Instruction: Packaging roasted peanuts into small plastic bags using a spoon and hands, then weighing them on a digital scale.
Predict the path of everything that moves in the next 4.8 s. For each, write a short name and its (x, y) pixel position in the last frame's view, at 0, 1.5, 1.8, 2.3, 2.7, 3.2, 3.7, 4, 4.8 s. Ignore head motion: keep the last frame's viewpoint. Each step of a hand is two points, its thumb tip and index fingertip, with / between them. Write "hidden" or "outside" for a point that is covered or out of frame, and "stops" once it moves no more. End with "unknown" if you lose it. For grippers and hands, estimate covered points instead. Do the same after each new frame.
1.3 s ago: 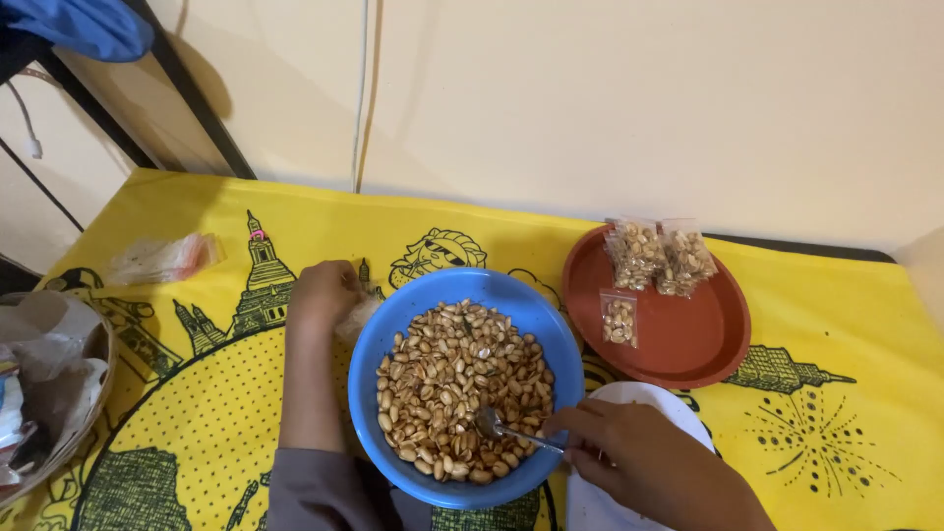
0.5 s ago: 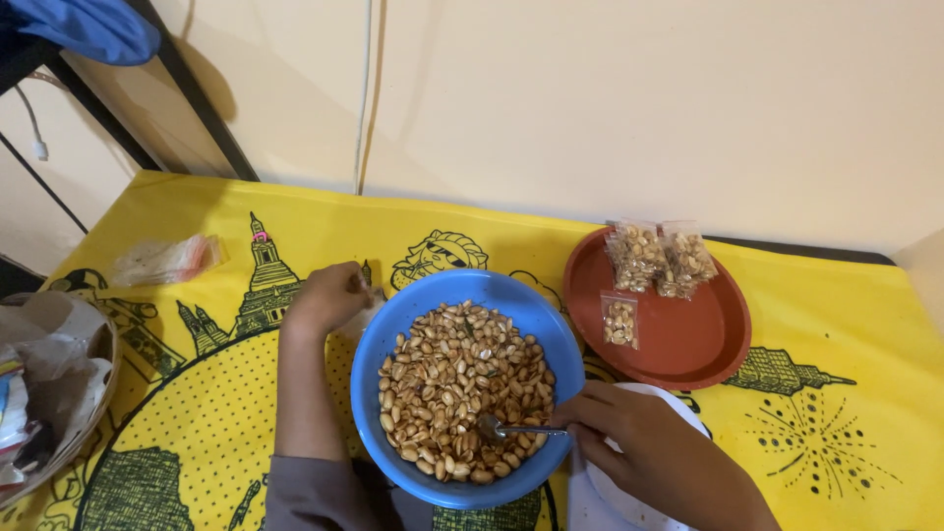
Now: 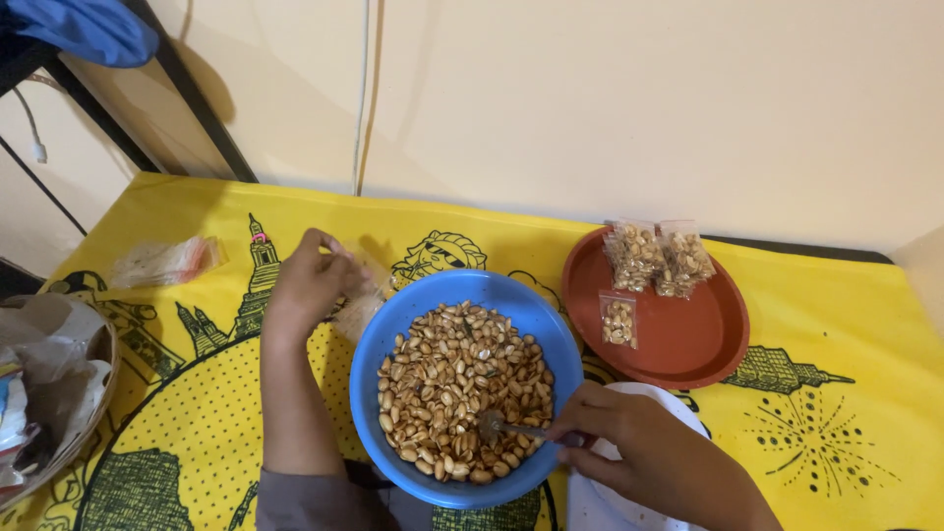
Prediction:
metal spoon: (519, 428) (604, 360) (606, 365) (612, 357) (603, 355) (591, 347) hidden hidden (610, 376)
small clear plastic bag: (361, 270) (559, 327) (571, 328) (563, 321) (580, 313) (568, 341) (588, 331) (588, 322) (586, 329)
left hand: (338, 256)/(338, 257) (559, 343)/(550, 355) (569, 348)/(565, 342) (561, 340)/(553, 346) (564, 352)/(566, 327) (571, 357)/(569, 330) (575, 357)/(570, 346) (574, 345)/(570, 328) (572, 360)/(570, 345)
right hand: (556, 456)/(546, 441) (570, 365)/(566, 359) (570, 368)/(566, 357) (575, 354)/(574, 354) (578, 360)/(580, 346) (580, 366)/(580, 355) (587, 363)/(591, 361) (589, 361)/(585, 346) (589, 361)/(593, 347)

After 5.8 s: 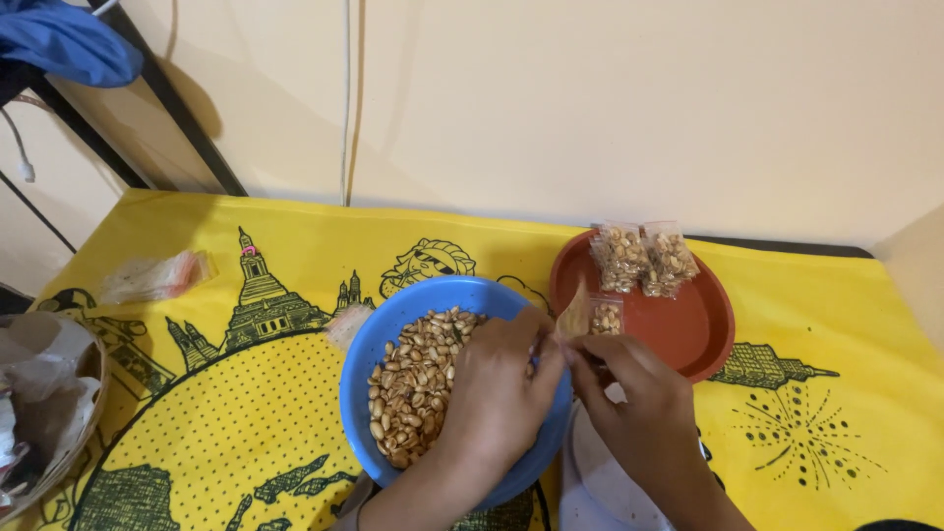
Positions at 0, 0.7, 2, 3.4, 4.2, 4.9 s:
small clear plastic bag: (571, 317) (583, 319) (578, 321) (561, 336) (555, 341) (555, 328)
left hand: (555, 340)/(548, 346) (570, 357)/(563, 340) (563, 356)/(555, 343) (559, 359)/(559, 331) (564, 367)/(552, 335) (564, 372)/(555, 339)
right hand: (570, 360)/(571, 348) (583, 357)/(585, 340) (574, 364)/(579, 351) (574, 379)/(577, 352) (576, 376)/(594, 319) (580, 378)/(609, 305)

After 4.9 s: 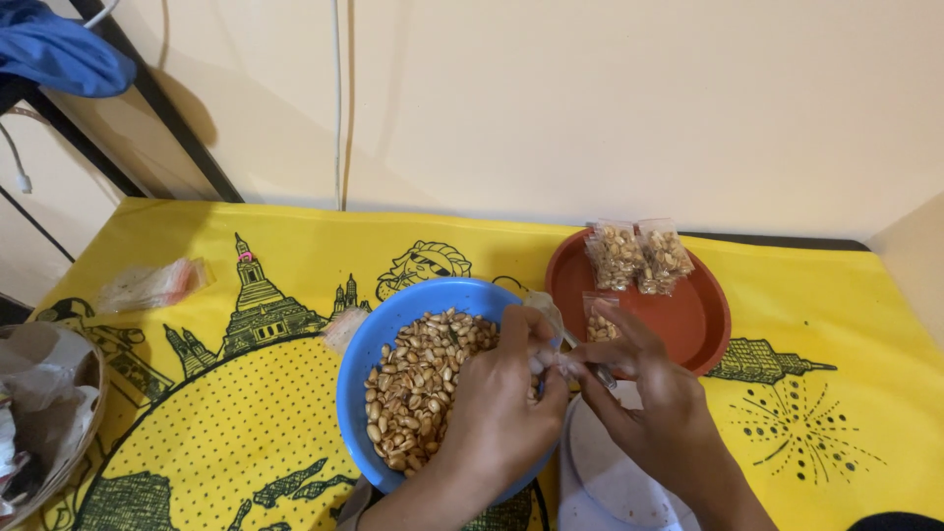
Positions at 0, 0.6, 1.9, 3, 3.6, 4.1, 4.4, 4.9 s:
metal spoon: (575, 345) (581, 352) (592, 337) (634, 408) (644, 405) (630, 404) (618, 405) hidden
small clear plastic bag: (546, 327) (549, 328) (549, 325) (625, 341) (604, 344) (598, 354) (594, 353) (584, 357)
left hand: (556, 371)/(547, 339) (560, 372)/(553, 340) (562, 368)/(538, 315) (556, 344)/(573, 366) (592, 379)/(595, 375) (583, 391)/(592, 366) (567, 381)/(583, 367) (575, 381)/(572, 388)
right hand: (572, 377)/(599, 304) (573, 377)/(594, 316) (580, 363)/(590, 347) (623, 398)/(614, 380) (616, 382)/(606, 368) (598, 393)/(597, 370) (585, 407)/(589, 368) (597, 386)/(596, 375)

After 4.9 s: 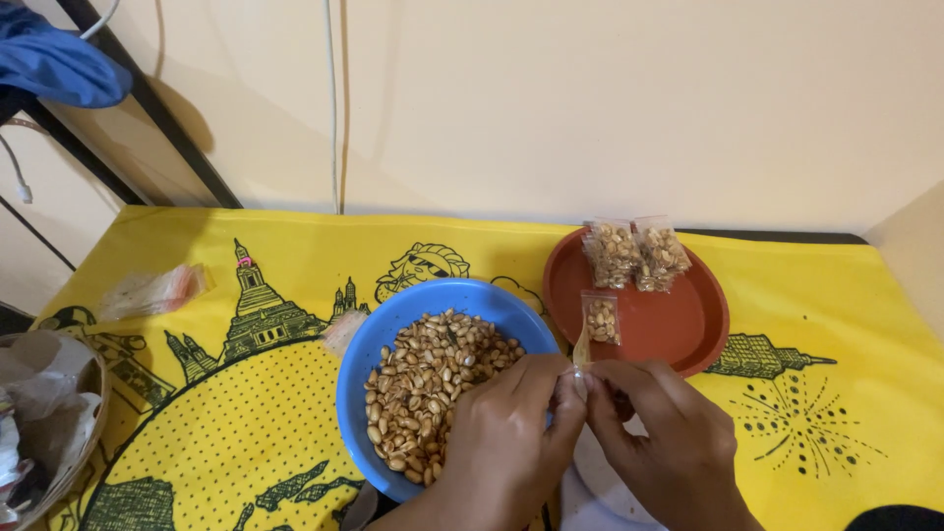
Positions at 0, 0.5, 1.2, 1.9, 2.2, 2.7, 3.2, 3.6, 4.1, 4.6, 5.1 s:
metal spoon: hidden hidden hidden hidden (589, 381) (544, 384) (534, 388) (540, 385) (542, 378) (622, 415) (635, 432)
small clear plastic bag: (581, 354) (579, 361) (574, 362) (574, 361) (575, 336) (280, 319) hidden hidden hidden (278, 317) (278, 317)
small clear plastic bag: hidden hidden hidden hidden hidden hidden hidden (350, 324) (369, 280) (523, 358) (531, 355)
left hand: (572, 378)/(570, 385) (574, 388)/(563, 399) (573, 389)/(576, 393) (581, 385)/(579, 387) (549, 361)/(548, 361) (247, 328)/(264, 335) (345, 333)/(333, 344) (326, 332)/(333, 327) (366, 284)/(378, 272) (531, 353)/(535, 330) (538, 349)/(540, 324)
right hand: (595, 383)/(595, 372) (591, 387)/(591, 370) (589, 396)/(584, 382) (592, 384)/(593, 378) (586, 397)/(584, 361) (576, 384)/(555, 357) (564, 388)/(542, 354) (572, 387)/(550, 353) (598, 366)/(583, 332) (624, 349)/(589, 332) (571, 361)/(563, 358)

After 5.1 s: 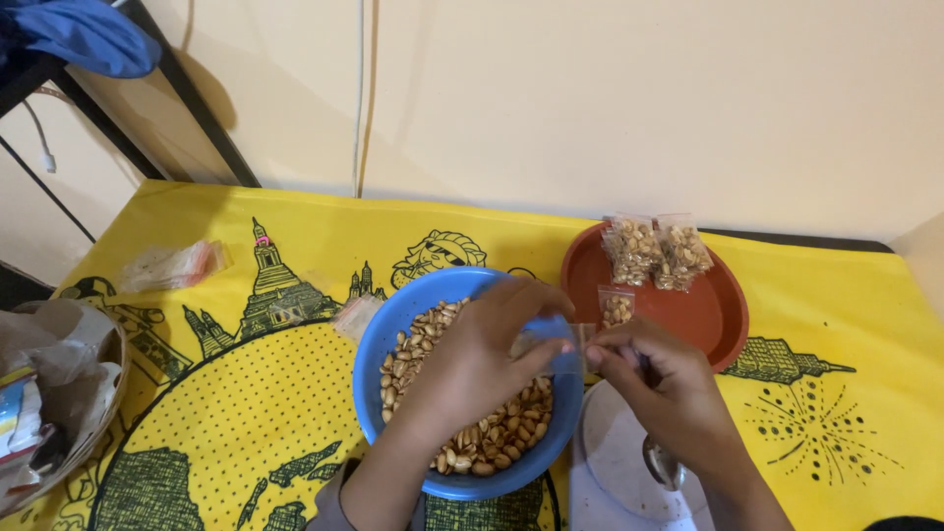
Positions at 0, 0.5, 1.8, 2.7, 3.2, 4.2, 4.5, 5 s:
metal spoon: (655, 431) (648, 428) (646, 431) (665, 430) (676, 430) (517, 376) (546, 360) (585, 333)
small clear plastic bag: (553, 348) (564, 317) (594, 323) (623, 343) (625, 355) (494, 303) (492, 307) (530, 342)
left hand: (563, 343)/(566, 318) (602, 352)/(581, 342) (592, 353)/(581, 352) (626, 384)/(638, 301) (633, 376)/(631, 319) (516, 322)/(508, 262) (505, 332)/(502, 271) (538, 368)/(541, 329)
right hand: (592, 357)/(584, 353) (598, 352)/(592, 345) (601, 350)/(599, 363) (625, 346)/(634, 357) (632, 348)/(640, 362) (554, 353)/(537, 345) (592, 331)/(577, 314) (644, 324)/(634, 302)

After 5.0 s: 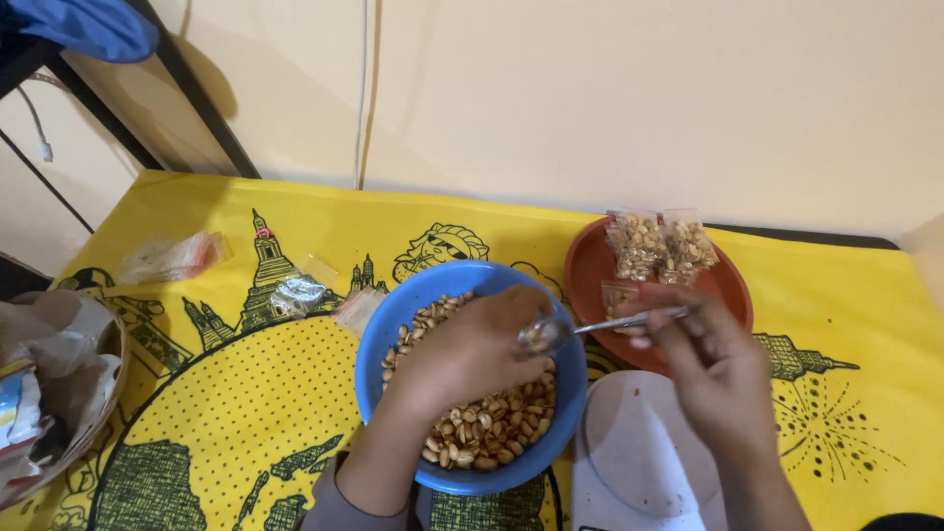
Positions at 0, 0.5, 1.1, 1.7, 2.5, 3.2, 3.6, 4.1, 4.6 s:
metal spoon: (593, 327) (595, 341) (593, 330) (538, 362) (621, 324) (587, 340) (585, 326) (517, 379) (544, 363)
small clear plastic bag: (537, 336) (545, 341) (539, 331) (509, 300) (514, 313) (536, 337) (535, 326) (493, 302) (497, 305)
left hand: (544, 362)/(548, 323) (565, 366)/(568, 332) (560, 353)/(562, 328) (530, 318)/(522, 265) (532, 332)/(531, 307) (551, 358)/(558, 332) (547, 347)/(551, 324) (509, 317)/(506, 279) (506, 323)/(512, 278)
right hand: (653, 319)/(643, 296) (637, 346)/(622, 327) (664, 335)/(651, 313) (556, 343)/(550, 337) (685, 298)/(663, 286) (627, 345)/(608, 326) (647, 334)/(630, 319) (541, 361)/(521, 367) (585, 331)/(567, 320)

